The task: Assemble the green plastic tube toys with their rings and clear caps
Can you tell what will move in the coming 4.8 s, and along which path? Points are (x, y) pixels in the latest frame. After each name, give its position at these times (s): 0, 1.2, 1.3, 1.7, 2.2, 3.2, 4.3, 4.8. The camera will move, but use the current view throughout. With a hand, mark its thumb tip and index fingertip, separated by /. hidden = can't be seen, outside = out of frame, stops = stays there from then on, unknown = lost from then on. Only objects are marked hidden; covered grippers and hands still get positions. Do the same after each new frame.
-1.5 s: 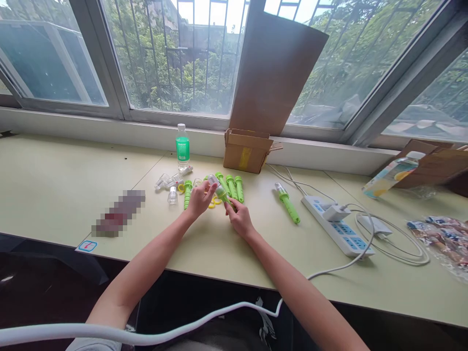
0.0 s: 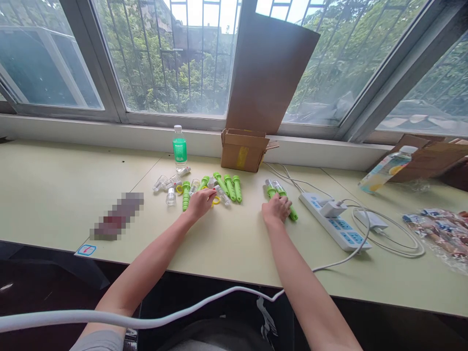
green ribbed plastic tube: (238, 189) (238, 189) (238, 189) (238, 189) (238, 189) (236, 189) (235, 195) (230, 197)
yellow plastic ring: hidden (214, 203) (214, 202) (214, 201) hidden hidden (212, 189) (213, 189)
left hand: (215, 195)/(218, 195) (218, 203)/(217, 204) (217, 203)/(217, 204) (212, 205)/(216, 202) (210, 203)/(217, 200) (214, 199)/(217, 196) (214, 191)/(214, 188) (215, 188)/(214, 186)
right hand: (272, 203)/(273, 199) (249, 201)/(249, 198) (249, 201)/(249, 198) (249, 201)/(249, 198) (248, 195)/(249, 195) (235, 189)/(239, 192) (238, 201)/(239, 197) (234, 204)/(234, 200)

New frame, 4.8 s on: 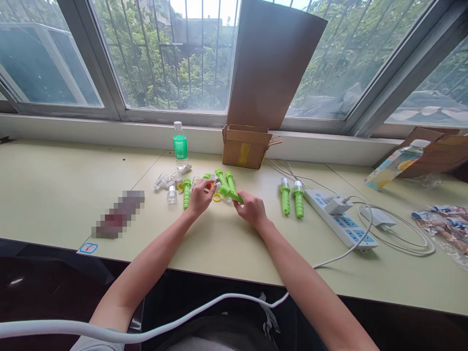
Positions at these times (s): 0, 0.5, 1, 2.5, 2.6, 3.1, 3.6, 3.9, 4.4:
left hand: (217, 186)/(216, 184) (219, 187)/(215, 190) (223, 193)/(219, 187) (224, 193)/(221, 188) stops

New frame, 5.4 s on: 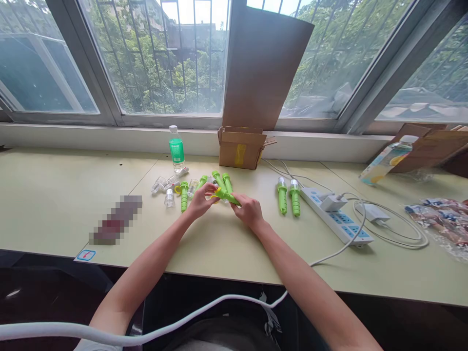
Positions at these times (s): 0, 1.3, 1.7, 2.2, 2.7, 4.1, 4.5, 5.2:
right hand: (232, 203)/(231, 195) (228, 205)/(227, 200) (227, 205)/(227, 202) (227, 205)/(226, 205) (227, 205)/(229, 206) (226, 207)/(229, 203) stops

